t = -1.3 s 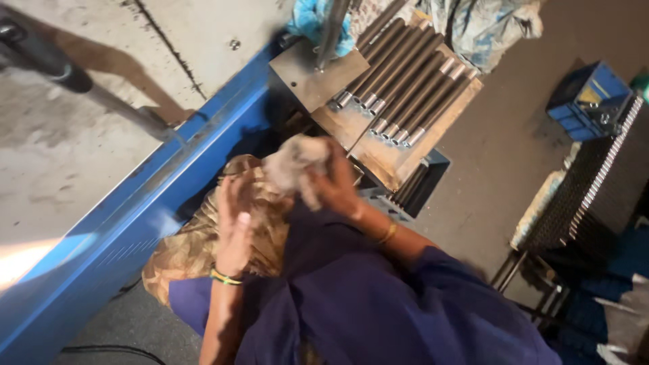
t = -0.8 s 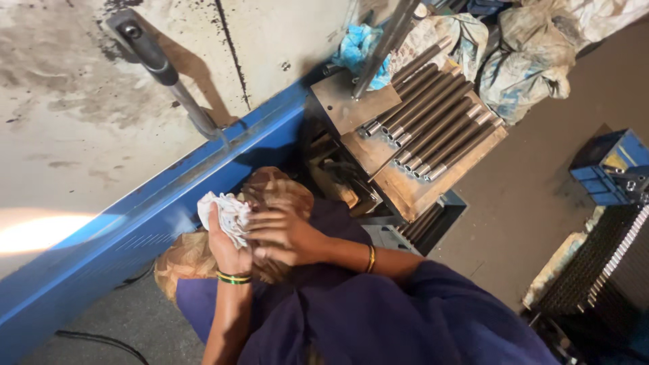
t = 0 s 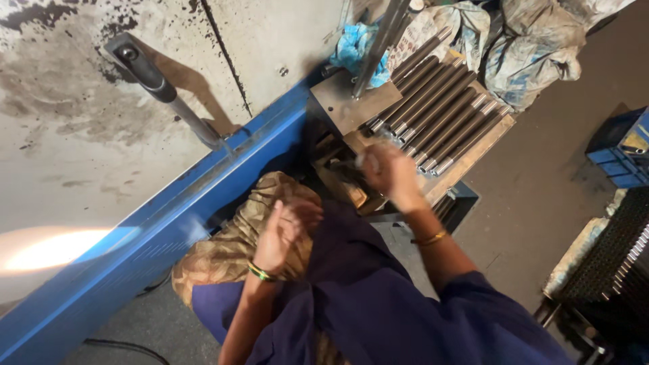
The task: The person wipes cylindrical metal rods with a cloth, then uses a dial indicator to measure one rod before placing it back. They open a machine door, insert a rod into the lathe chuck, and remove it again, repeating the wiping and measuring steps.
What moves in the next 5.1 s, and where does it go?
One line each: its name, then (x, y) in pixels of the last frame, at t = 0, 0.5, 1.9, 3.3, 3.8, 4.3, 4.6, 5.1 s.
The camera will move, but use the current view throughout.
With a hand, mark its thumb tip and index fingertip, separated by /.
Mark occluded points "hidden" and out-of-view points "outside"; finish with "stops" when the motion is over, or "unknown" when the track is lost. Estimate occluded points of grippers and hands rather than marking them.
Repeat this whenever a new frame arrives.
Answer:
small white wiping cloth: (372, 161) (428, 171) (415, 176) (415, 176) (415, 176) (413, 158) (353, 105) (300, 147)
left hand: (275, 201)/(309, 203) (223, 209)/(236, 203) (199, 226)/(208, 217) (197, 230)/(203, 222) (197, 229)/(206, 222) (200, 225)/(206, 217) stops
right hand: (367, 159)/(367, 155) (412, 176)/(426, 163) (442, 125)/(444, 123) (394, 183)/(396, 160) (396, 145)/(409, 124) (408, 185)/(413, 155) (360, 120)/(354, 97) (317, 156)/(309, 135)

